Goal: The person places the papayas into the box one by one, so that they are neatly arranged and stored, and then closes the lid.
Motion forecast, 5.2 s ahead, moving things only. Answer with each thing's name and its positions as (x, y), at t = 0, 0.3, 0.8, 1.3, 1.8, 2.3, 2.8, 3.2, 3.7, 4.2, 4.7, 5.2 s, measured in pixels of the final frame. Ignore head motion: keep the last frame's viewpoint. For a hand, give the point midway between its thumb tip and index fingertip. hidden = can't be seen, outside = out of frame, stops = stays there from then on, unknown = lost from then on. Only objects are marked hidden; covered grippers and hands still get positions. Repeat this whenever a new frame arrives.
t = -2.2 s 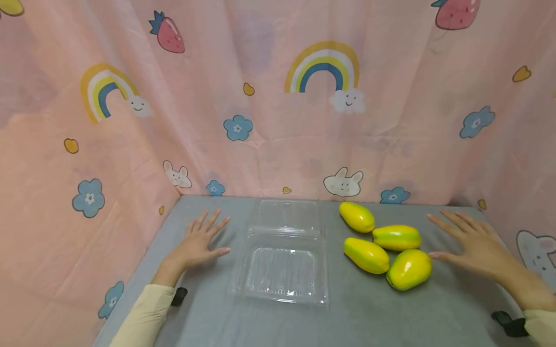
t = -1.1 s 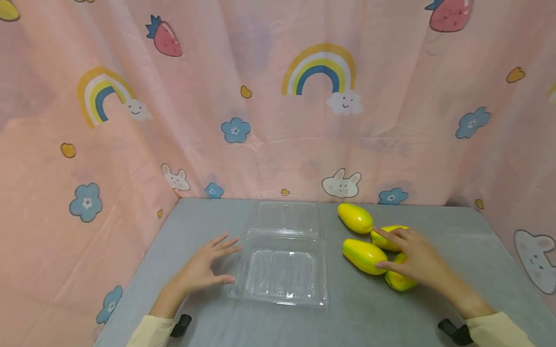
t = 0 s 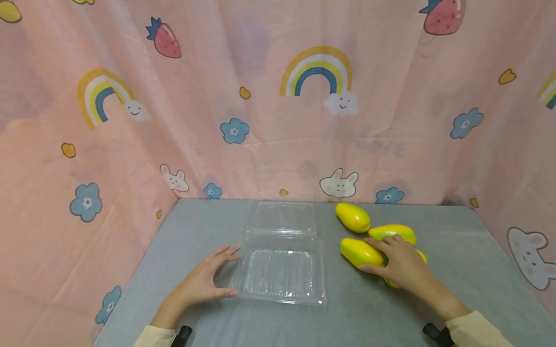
yellow-green papaya: (362, 255) (362, 256) (361, 253) (356, 246) (338, 241) (318, 239) (302, 236) (292, 233) (276, 229) (265, 236) (264, 241) (262, 245)
right hand: (369, 252) (369, 252) (369, 251) (364, 243) (347, 239) (330, 236) (315, 233) (305, 231) (288, 227) (277, 234) (276, 238) (275, 243)

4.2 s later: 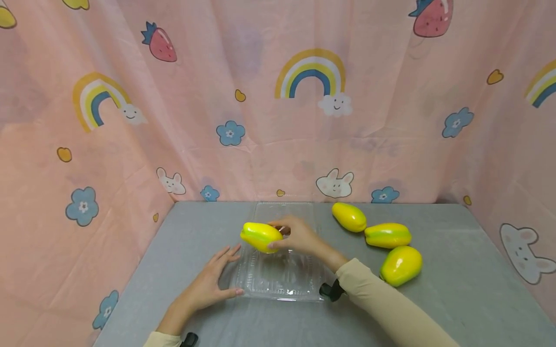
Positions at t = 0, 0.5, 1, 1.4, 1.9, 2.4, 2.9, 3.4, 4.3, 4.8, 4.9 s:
yellow-green papaya: (262, 237) (261, 241) (260, 246) (258, 247) stops
right hand: (274, 234) (273, 239) (273, 244) (272, 244) (272, 246) (272, 246) (272, 247) (272, 247) (272, 246) stops

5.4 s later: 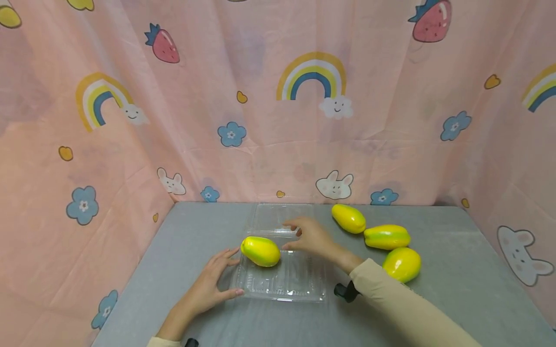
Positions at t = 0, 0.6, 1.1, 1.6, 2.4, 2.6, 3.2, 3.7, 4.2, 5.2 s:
right hand: (290, 235) (328, 212) (352, 206) (355, 208) (358, 213) (357, 213) (359, 214) (359, 213) (358, 212) (353, 213)

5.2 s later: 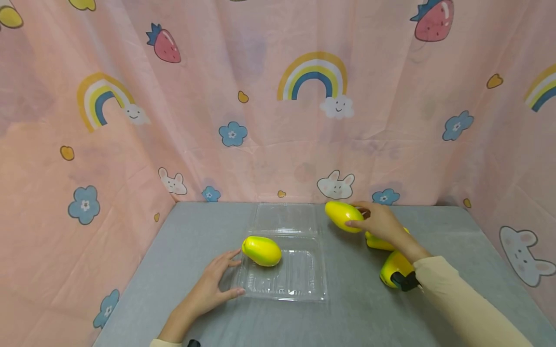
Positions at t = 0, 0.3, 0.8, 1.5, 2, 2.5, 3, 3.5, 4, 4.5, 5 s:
yellow-green papaya: (344, 217) (341, 218) (333, 222) (323, 227) (314, 230) (306, 236) (302, 241) (300, 244) (299, 246) stops
right hand: (354, 213) (351, 214) (344, 218) (335, 225) (327, 228) (318, 233) (314, 240) (313, 243) (313, 245) stops

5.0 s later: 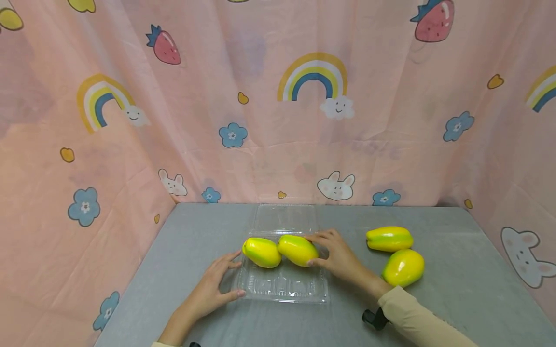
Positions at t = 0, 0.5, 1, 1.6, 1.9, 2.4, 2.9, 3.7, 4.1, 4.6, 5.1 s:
right hand: (312, 249) (313, 250) (313, 251) (313, 250) (317, 248) (337, 238) (367, 229) (396, 228) (399, 230) (395, 232) (395, 233)

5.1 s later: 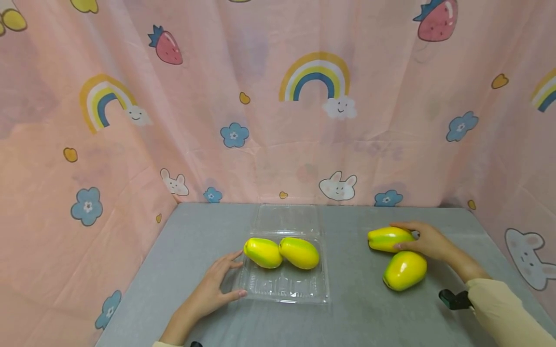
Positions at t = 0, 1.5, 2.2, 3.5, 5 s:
yellow papaya with green stripe: (391, 239) (375, 235) (363, 240) (336, 252) (294, 267)
right hand: (397, 233) (383, 230) (372, 235) (345, 247) (307, 264)

